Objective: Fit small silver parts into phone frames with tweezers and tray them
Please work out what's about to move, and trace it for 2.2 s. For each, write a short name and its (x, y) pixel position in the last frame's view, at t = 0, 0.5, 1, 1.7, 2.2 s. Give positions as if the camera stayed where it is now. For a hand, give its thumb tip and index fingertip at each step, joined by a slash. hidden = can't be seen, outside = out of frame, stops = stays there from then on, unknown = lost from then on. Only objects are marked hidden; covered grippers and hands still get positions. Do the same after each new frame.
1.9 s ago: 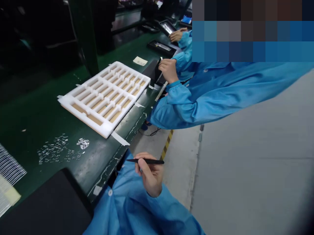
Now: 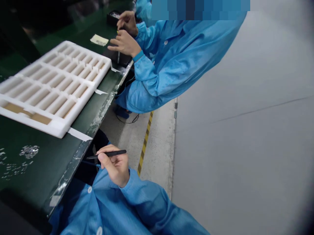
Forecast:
black tweezers: (108, 154) (107, 148) (95, 157) (38, 188) (24, 175)
right hand: (99, 154)/(96, 156) (100, 147)/(97, 149) (81, 158)/(77, 160) (26, 196)/(14, 197) (5, 186)/(9, 186)

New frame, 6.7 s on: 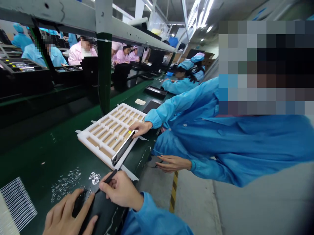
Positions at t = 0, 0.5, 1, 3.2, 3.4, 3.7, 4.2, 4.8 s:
black tweezers: (107, 181) (118, 179) (120, 178) (111, 190) (98, 213) outside (76, 234) outside
phone frame with yellow tab: (124, 148) (124, 148) (130, 139) hidden outside outside outside outside
right hand: (96, 187)/(99, 189) (108, 181)/(107, 179) (110, 180)/(108, 178) (99, 192)/(100, 192) (83, 221)/(83, 222) outside outside outside

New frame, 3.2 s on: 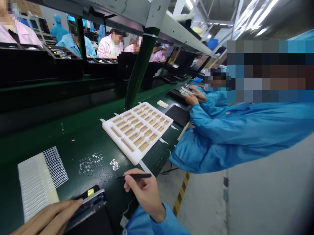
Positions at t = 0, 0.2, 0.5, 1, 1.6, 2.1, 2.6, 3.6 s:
black tweezers: (135, 176) (127, 191) (103, 205) (103, 203) (103, 205) (106, 211) (104, 215) (122, 195)
phone frame with yellow tab: hidden (82, 234) outside outside outside outside outside outside
right hand: (125, 174)/(123, 176) (115, 193)/(112, 195) (93, 210)/(89, 216) (94, 206)/(90, 212) (95, 208)/(91, 210) (95, 216)/(88, 213) (94, 218)/(87, 216) (113, 194)/(107, 196)

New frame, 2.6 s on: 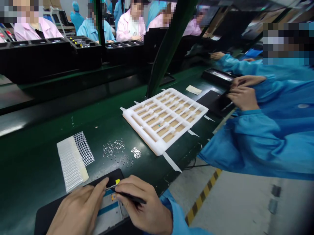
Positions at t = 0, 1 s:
black tweezers: (129, 196) (146, 181)
left hand: (99, 195)/(108, 179) (86, 167)/(85, 169)
right hand: (119, 196)/(113, 193) (137, 179)/(131, 179)

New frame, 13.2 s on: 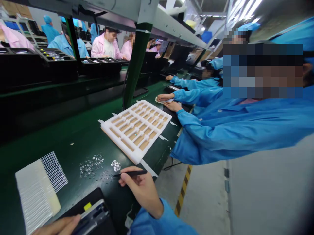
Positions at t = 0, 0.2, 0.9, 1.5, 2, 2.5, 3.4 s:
black tweezers: (130, 174) (123, 199) (104, 208) (107, 210) (106, 217) (107, 213) hidden
right hand: (121, 173)/(119, 173) (109, 202)/(106, 203) (92, 213)/(90, 218) (95, 215)/(90, 217) (96, 221)/(88, 220) (97, 218)/(91, 216) (98, 231)/(89, 232)

